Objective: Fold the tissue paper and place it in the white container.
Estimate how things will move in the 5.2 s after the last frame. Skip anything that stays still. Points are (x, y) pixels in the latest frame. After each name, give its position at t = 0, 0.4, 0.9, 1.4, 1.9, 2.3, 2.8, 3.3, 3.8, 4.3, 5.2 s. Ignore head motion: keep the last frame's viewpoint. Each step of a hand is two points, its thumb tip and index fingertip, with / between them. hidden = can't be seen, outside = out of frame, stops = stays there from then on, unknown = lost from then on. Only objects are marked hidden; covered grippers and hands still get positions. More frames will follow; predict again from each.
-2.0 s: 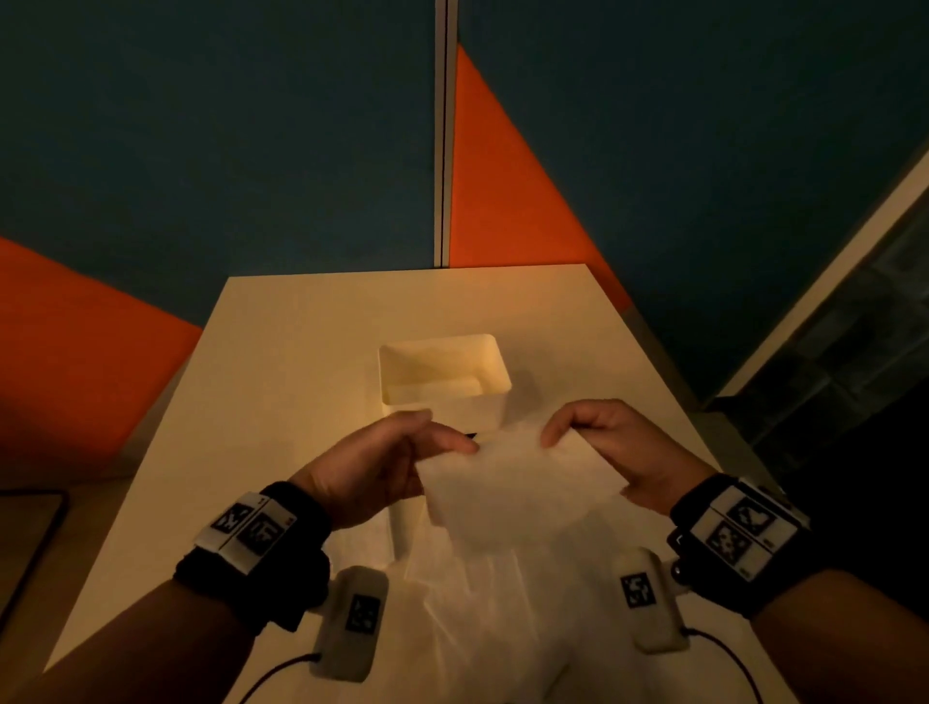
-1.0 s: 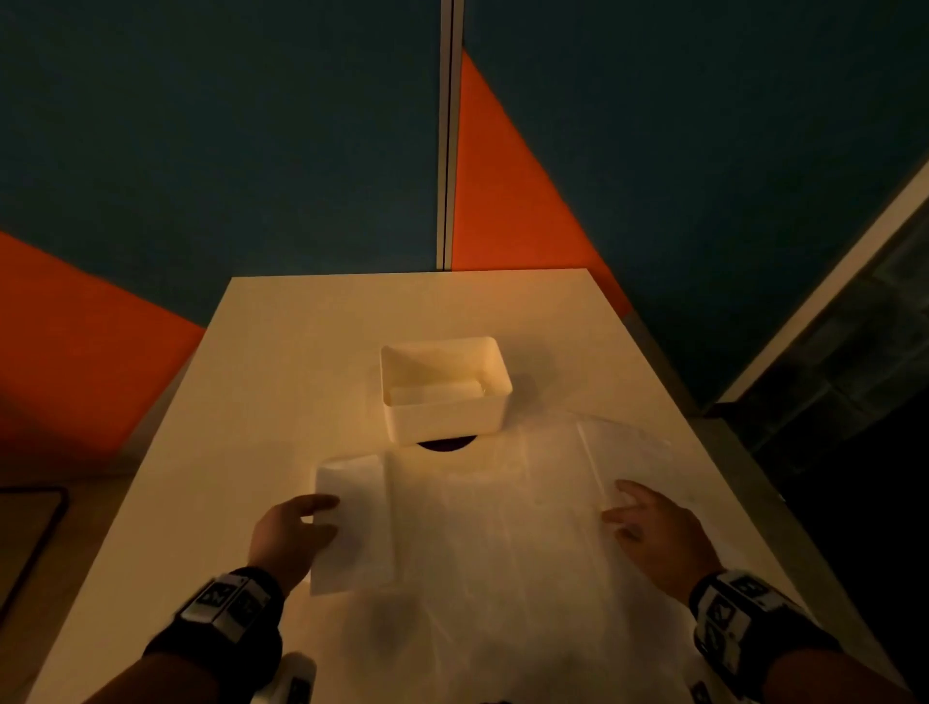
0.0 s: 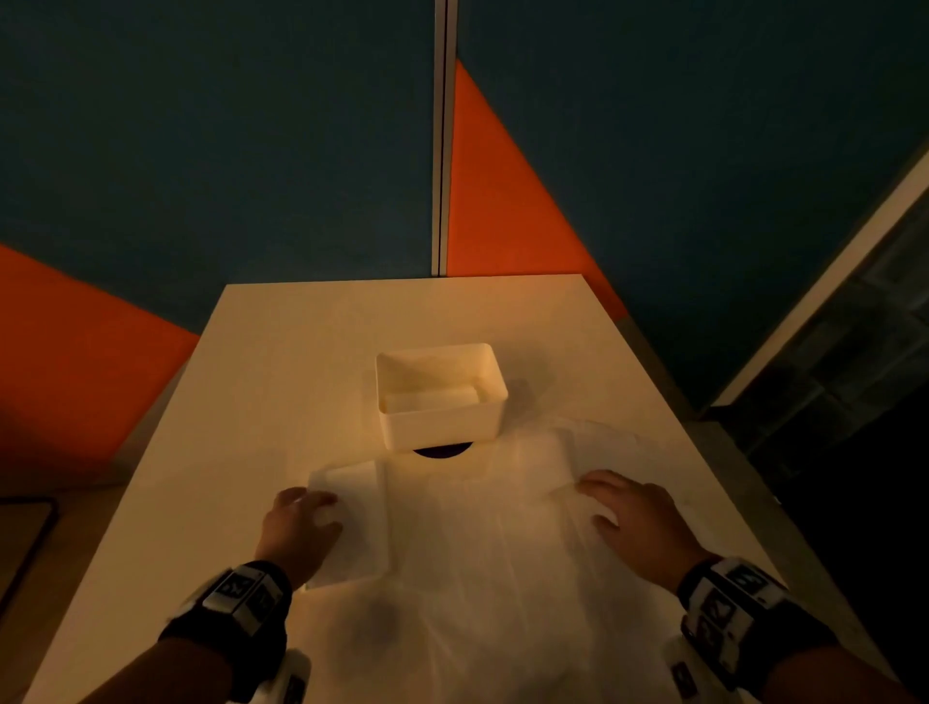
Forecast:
white tissue sheet: (544, 467) (481, 456) (478, 479) (501, 470) (522, 509) (454, 506) (360, 529) (351, 520) (350, 504) stops
white tissue sheet: hidden hidden hidden hidden hidden hidden hidden hidden (537, 497) (500, 479) (515, 520)
left hand: (339, 523)/(332, 498) (470, 469)/(479, 460) (447, 425)/(471, 428) (453, 424)/(477, 417) (452, 466)/(484, 461) (429, 485)/(454, 459) (339, 534)/(344, 500) (321, 524)/(327, 493) (356, 513)/(343, 487) (464, 457)/(475, 455) (473, 476)/(484, 480)
right hand: (589, 510)/(568, 475) (498, 477)/(483, 452) (520, 425)/(510, 414) (539, 447)/(522, 418) (548, 456)/(558, 469) (553, 443)/(541, 422) (574, 541)/(564, 475) (571, 540)/(563, 500) (561, 484)/(556, 473) (526, 437)/(511, 422) (549, 466)/(551, 475)

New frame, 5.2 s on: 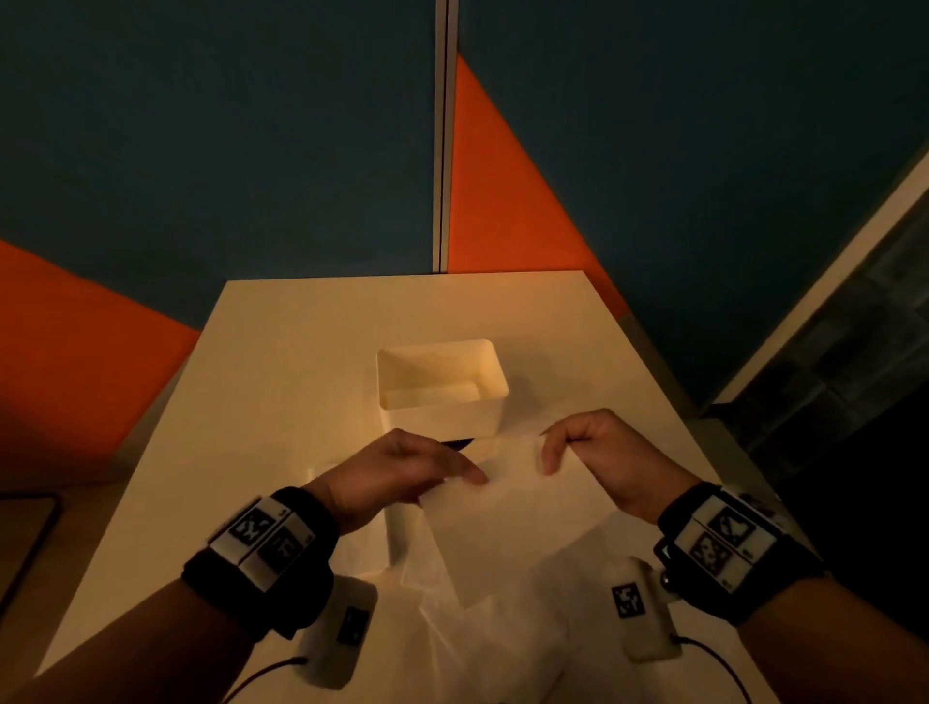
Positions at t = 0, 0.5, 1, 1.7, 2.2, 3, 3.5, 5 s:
white tissue sheet: (515, 515) (417, 480) (352, 521) (355, 524) (355, 524) (355, 524) (355, 524) hidden
white tissue sheet: hidden hidden hidden (577, 472) (579, 482) (484, 452) (513, 526) (351, 515)
left hand: (474, 472)/(485, 476) (409, 467)/(421, 443) (337, 534)/(338, 491) (336, 525)/(326, 489) (396, 492)/(379, 458) (454, 428)/(466, 433) (461, 486)/(486, 486) (337, 534)/(335, 501)
right hand: (550, 462)/(552, 471) (574, 471)/(557, 450) (601, 557)/(580, 483) (606, 521)/(616, 513) (580, 431)/(578, 433) (523, 458)/(512, 431) (532, 474)/(535, 485) (603, 552)/(594, 522)

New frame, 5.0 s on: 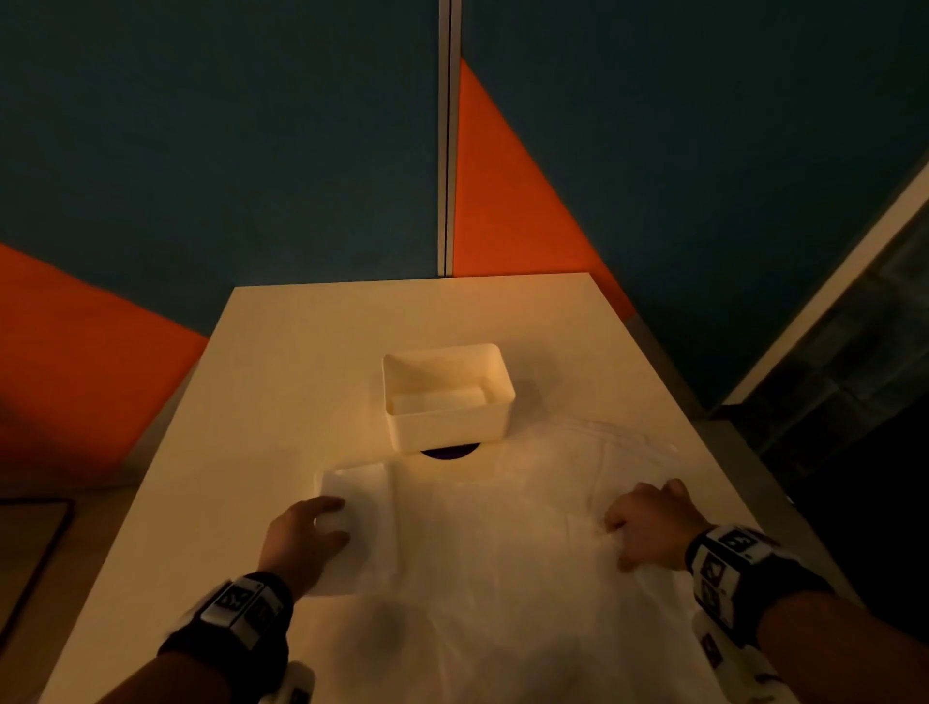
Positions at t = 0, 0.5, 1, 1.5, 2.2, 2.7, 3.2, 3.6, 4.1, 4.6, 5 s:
white tissue sheet: (357, 528) (346, 504) (346, 504) (346, 504) (346, 504) hidden hidden hidden hidden hidden hidden
white tissue sheet: hidden (603, 536) (526, 484) (505, 467) (500, 560) (380, 515) (357, 520) (357, 500) stops
white tissue sheet: hidden hidden hidden hidden hidden hidden hidden (586, 510) (535, 462) (482, 429) (483, 461)
left hand: (345, 540)/(342, 507) (349, 524)/(342, 501) (465, 502)/(476, 508) (448, 446)/(466, 431) (484, 531)/(500, 515) (361, 513)/(356, 466) (336, 521)/(329, 487) (338, 536)/(329, 493) (482, 471)/(479, 459) (470, 445)/(492, 449) (457, 431)/(475, 437)
right hand: (612, 558)/(603, 527) (611, 550)/(610, 545) (551, 423)/(537, 416) (547, 442)/(532, 417) (513, 488)/(495, 476) (587, 540)/(598, 482) (593, 535)/(593, 488) (603, 506)/(602, 511) (538, 460)/(546, 474) (465, 475)/(453, 469) (532, 443)/(521, 428)

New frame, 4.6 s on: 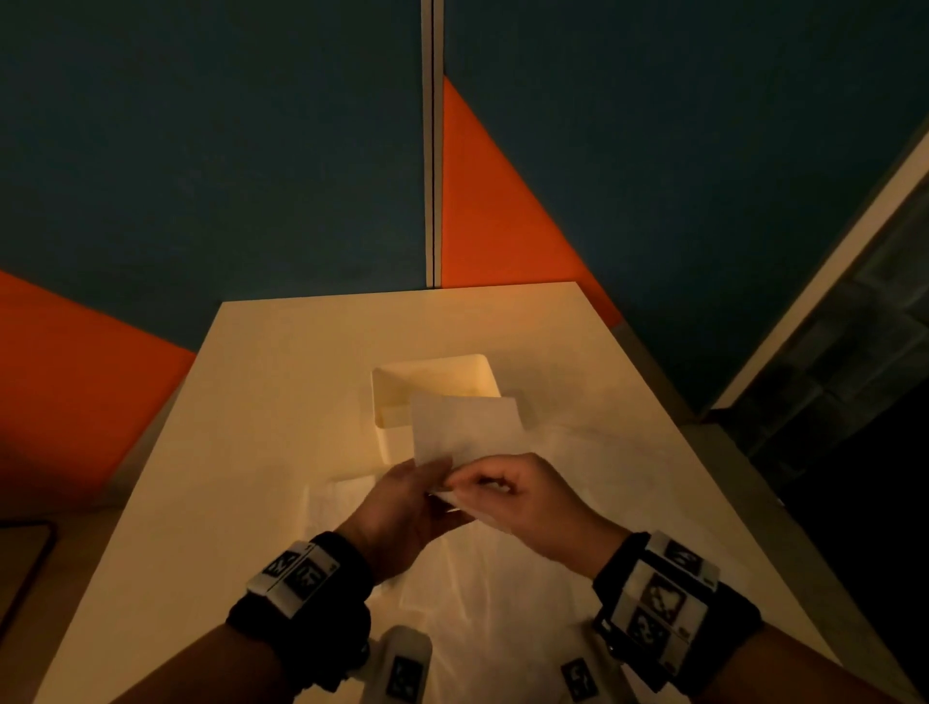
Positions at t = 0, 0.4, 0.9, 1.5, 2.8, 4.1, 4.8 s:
white tissue sheet: (467, 443) (469, 475) (508, 519) (401, 495) (342, 530) stops
white tissue sheet: hidden hidden hidden hidden (524, 574) (452, 498) (379, 520)
left hand: (458, 458)/(481, 460) (445, 444)/(463, 449) (440, 476)/(473, 480) (388, 485)/(402, 455) (321, 531)/(318, 508) (476, 471)/(468, 486) (363, 509)/(364, 479)
right hand: (454, 488)/(442, 482) (520, 454)/(508, 439) (538, 465)/(536, 470) (561, 466)/(551, 457) (547, 538)/(560, 535) (442, 523)/(441, 469) (585, 504)/(579, 489)

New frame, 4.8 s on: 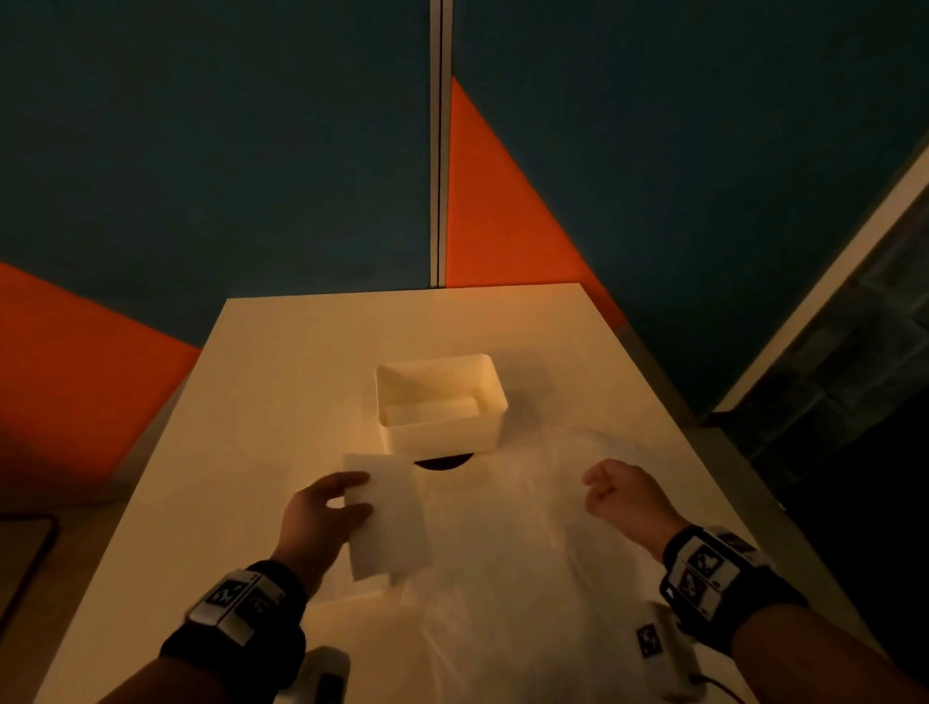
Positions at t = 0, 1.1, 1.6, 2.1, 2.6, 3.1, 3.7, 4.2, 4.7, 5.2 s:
white tissue sheet: (386, 515) (343, 523) (343, 523) (343, 523) (343, 523) (343, 523) hidden hidden hidden hidden
white tissue sheet: hidden (595, 506) (560, 473) (493, 486) (497, 493) (481, 545) (363, 539) (340, 501) stops
white tissue sheet: hidden hidden hidden hidden hidden hidden hidden (567, 542) (541, 505) (504, 473)
left hand: (366, 506)/(368, 477) (329, 542)/(332, 507) (325, 534)/(321, 498) (464, 467)/(469, 461) (445, 487)/(460, 468) (466, 503)/(493, 481) (343, 537)/(351, 505) (326, 544)/(328, 509) (404, 513)/(385, 504) (463, 455)/(477, 446)
right hand: (588, 504)/(582, 490) (626, 529)/(631, 535) (578, 443)/(566, 435) (520, 455)/(508, 434) (537, 465)/(520, 445) (499, 469)/(491, 462) (554, 554)/(541, 493) (546, 559)/(524, 508) (548, 475)/(548, 473) (532, 446)/(523, 436)

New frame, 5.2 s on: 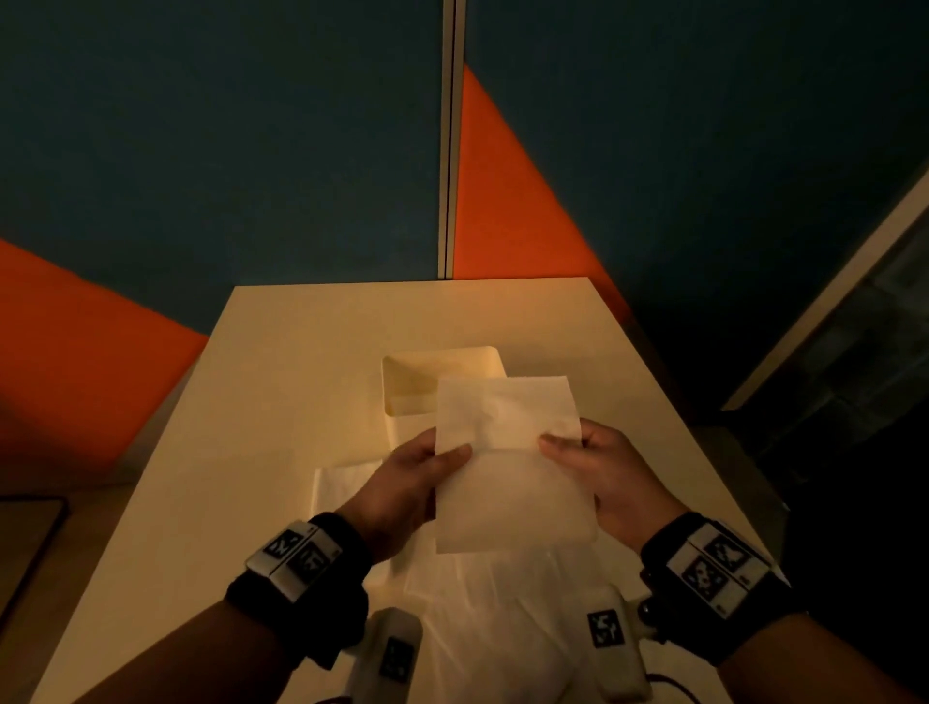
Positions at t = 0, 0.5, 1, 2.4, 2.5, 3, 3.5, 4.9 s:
white tissue sheet: (511, 463) (529, 529) (462, 539) (345, 511) (345, 511) (345, 511) (345, 511) hidden
white tissue sheet: hidden hidden hidden (589, 495) (577, 501) (498, 470) (493, 508) (353, 521)
left hand: (468, 446)/(483, 437) (447, 492)/(483, 500) (443, 516)/(458, 495) (331, 528)/(329, 500) (338, 521)/(332, 492) (472, 468)/(474, 460) (423, 470)/(446, 462) (330, 537)/(336, 497)
right hand: (538, 438)/(528, 428) (551, 478)/(554, 484) (539, 462)/(529, 441) (592, 492)/(585, 464) (586, 482)/(585, 463) (516, 441)/(507, 432) (523, 465)/(516, 458) (604, 525)/(591, 489)

